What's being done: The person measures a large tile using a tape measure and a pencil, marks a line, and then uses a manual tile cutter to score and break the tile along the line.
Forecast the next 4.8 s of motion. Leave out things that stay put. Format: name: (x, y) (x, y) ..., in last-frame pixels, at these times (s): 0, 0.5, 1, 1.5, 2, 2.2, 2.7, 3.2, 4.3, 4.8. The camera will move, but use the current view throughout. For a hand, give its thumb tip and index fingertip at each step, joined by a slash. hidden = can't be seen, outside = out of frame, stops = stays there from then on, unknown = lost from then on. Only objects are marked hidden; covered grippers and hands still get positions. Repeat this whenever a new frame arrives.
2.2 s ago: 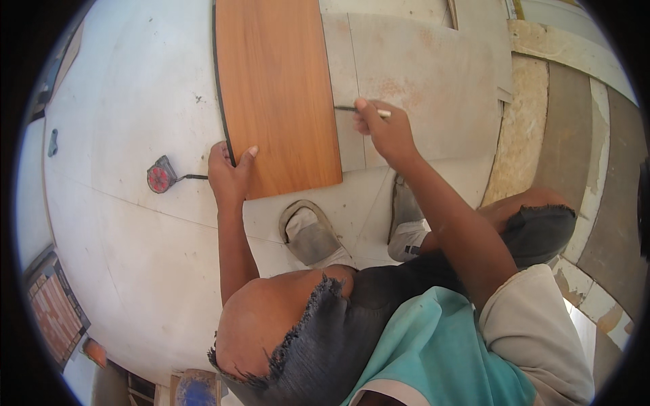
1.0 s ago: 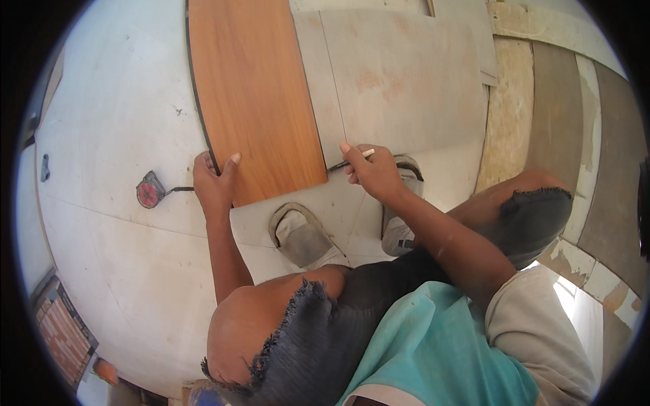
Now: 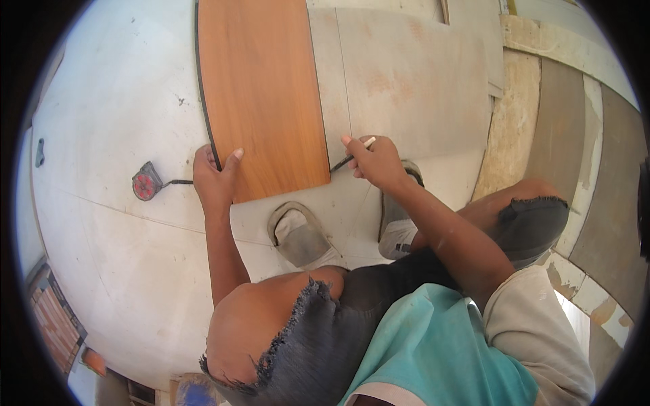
orange wood-grain tile: (262, 93) (259, 58) (257, 62) (237, 60) (234, 51) stops
black pen with white end: (352, 155) (335, 42) (351, 6) (402, 68) (400, 82) (368, 104) (239, 174) hidden hidden hidden
red and grey tape measure: (146, 183) (146, 183) (146, 183) (146, 183) (152, 173) (150, 181) (224, 213) (218, 272) hidden hidden
beige tile with marked lines: (404, 86) (404, 86) (404, 86) (404, 86) (404, 86) (404, 86) (404, 86) (404, 86) (387, 98) (368, 97)
left hand: (239, 151)/(215, 147) (238, 155)/(217, 151) (227, 154)/(218, 152) (188, 146)/(197, 146) (163, 167)/(139, 166) (159, 174)/(141, 173) (240, 202)/(238, 181) (234, 263)/(214, 263) (252, 177)/(244, 176) (268, 150)/(244, 156)
right hand: (346, 140)/(352, 159) (326, 22)/(336, 44) outside/(345, 4) (410, 52)/(398, 65) (403, 62)/(397, 79) (360, 89)/(365, 101) (230, 183)/(248, 189) (255, 175)/(269, 168) (487, 117)/(485, 129) (483, 103)/(474, 113)

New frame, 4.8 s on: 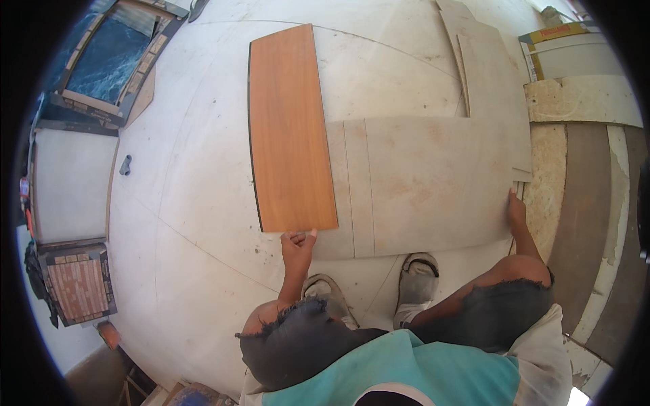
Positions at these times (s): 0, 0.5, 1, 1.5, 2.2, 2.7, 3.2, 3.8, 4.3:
beige tile with marked lines: (411, 188) (413, 192) (494, 242) hidden hidden hidden hidden hidden hidden
left hand: (313, 232)/(296, 232) (296, 223)/(301, 231) (288, 264)/(290, 284) unknown
right hand: (513, 188)/(508, 198) (535, 180)/(538, 199) (604, 184)/(606, 212) unknown

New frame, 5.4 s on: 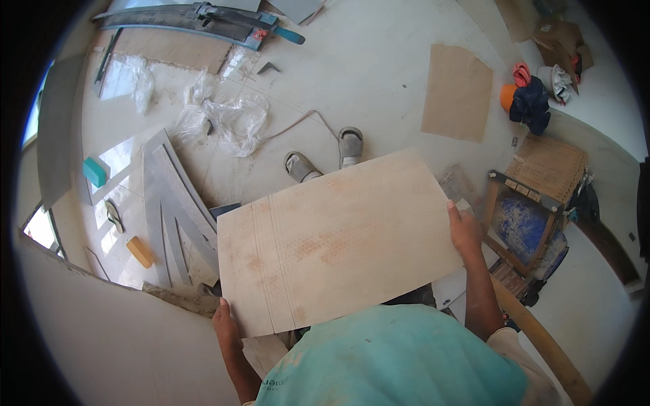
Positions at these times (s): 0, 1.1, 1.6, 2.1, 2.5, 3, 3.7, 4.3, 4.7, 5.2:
beige tile with marked lines: (337, 244) (266, 128) (167, 88) (123, 59) (104, 72) (111, 85) (131, 82) (133, 85) (127, 75) (102, 51)
large glossy grey tile: (223, 3) (223, 3) (223, 3) (223, 3) (223, 3) (223, 3) (223, 3) (223, 3) outside outside
left hand: (222, 299)/(235, 301) (150, 211)/(164, 220) (93, 206)/(107, 208) (71, 181)/(85, 184) (84, 184)/(95, 183) (106, 175)/(116, 179) (144, 155)/(153, 157) (147, 113)/(155, 117) (94, 117)/(98, 121) (135, 24)/(139, 26)
right hand: (450, 204)/(456, 218) (431, 57)/(438, 85) outside outside (117, 11)/(129, 10) (120, 37)/(131, 35) (135, 48)/(146, 39) (119, 11)/(126, 13) outside outside/(298, 6)

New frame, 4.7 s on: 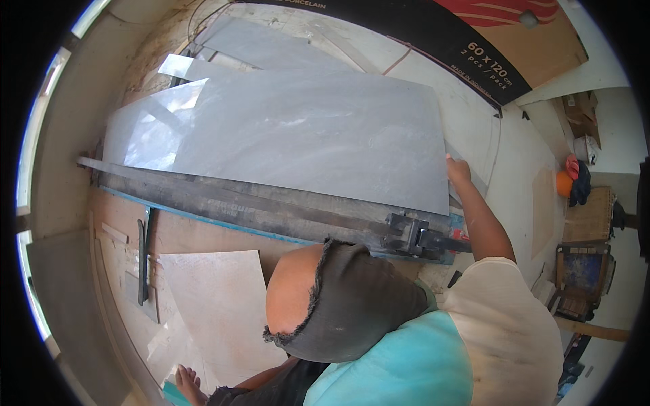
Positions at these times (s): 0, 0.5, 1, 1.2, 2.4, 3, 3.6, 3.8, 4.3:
beige tile with marked lines: (221, 310) (175, 313) stops
large glossy grey tile: (289, 137) (289, 125) (284, 113) (275, 112) (252, 100) (273, 92) (250, 89) (249, 76) (288, 67)
left hand: (177, 365)/(184, 365) (196, 208)/(201, 208) (219, 189)/(223, 185) (213, 181)/(219, 174) (182, 188)/(213, 151) (166, 187)/(164, 184) (255, 121)/(252, 137) (237, 99)/(246, 114) (219, 110)/(215, 107)
right hand: (446, 154)/(449, 164) (445, 171)/(444, 183) (453, 166)/(450, 176) (455, 166)/(452, 176) (451, 168)/(449, 182) (449, 163)/(448, 175) (449, 163)/(444, 175) (440, 160)/(439, 175) (434, 152)/(432, 168)

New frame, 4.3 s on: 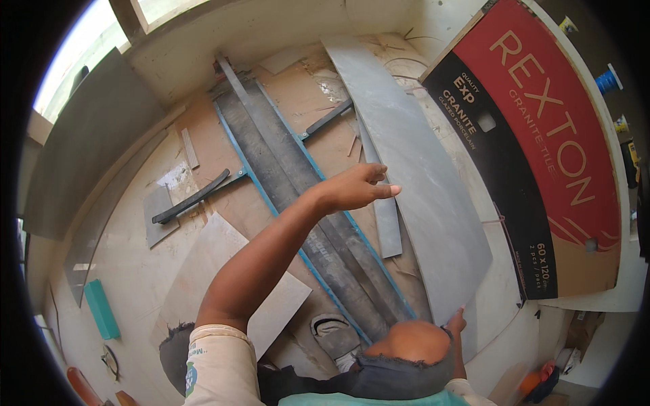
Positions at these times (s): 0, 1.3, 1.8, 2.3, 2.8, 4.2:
beige tile with marked lines: (239, 294) (240, 310) (226, 311) (214, 309) (200, 279) (233, 183)
large glossy grey tile: (421, 173) (386, 139) stops
left hand: (397, 188)/(378, 171) (187, 381)/(200, 382) (174, 387)/(189, 386) (175, 387)/(186, 384) (161, 360)/(169, 352) (166, 243)/(179, 244)
right hand: (464, 304)/(453, 313) (319, 183)/(316, 200) (314, 138)/(314, 155) (255, 258)/(278, 252) (260, 213)/(285, 206) (351, 160)/(356, 165)

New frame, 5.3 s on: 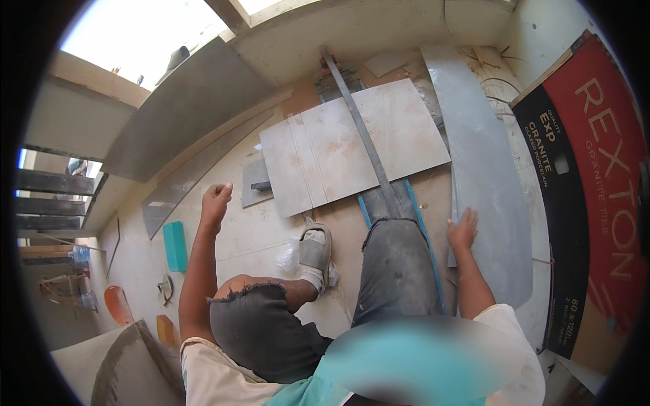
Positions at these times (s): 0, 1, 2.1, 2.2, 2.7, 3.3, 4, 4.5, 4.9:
beige tile with marked lines: (353, 144) (353, 144) (347, 143) (356, 145) (365, 132) (372, 132) (386, 126) stops
left hand: (229, 183)/(229, 191) (274, 209)/(278, 212) (279, 207)/(279, 211) (282, 203)/(282, 207) (290, 182)/(288, 187) (300, 182)/(296, 190) (325, 177)/(316, 180) (328, 177)/(318, 177) (329, 180)/(319, 180)
right hand: (450, 219)/(469, 206) (477, 207)/(491, 204) (440, 178)/(447, 189) (433, 170)/(438, 184) (422, 161)/(424, 170) (432, 152)/(431, 159) (437, 147)/(439, 157) stops

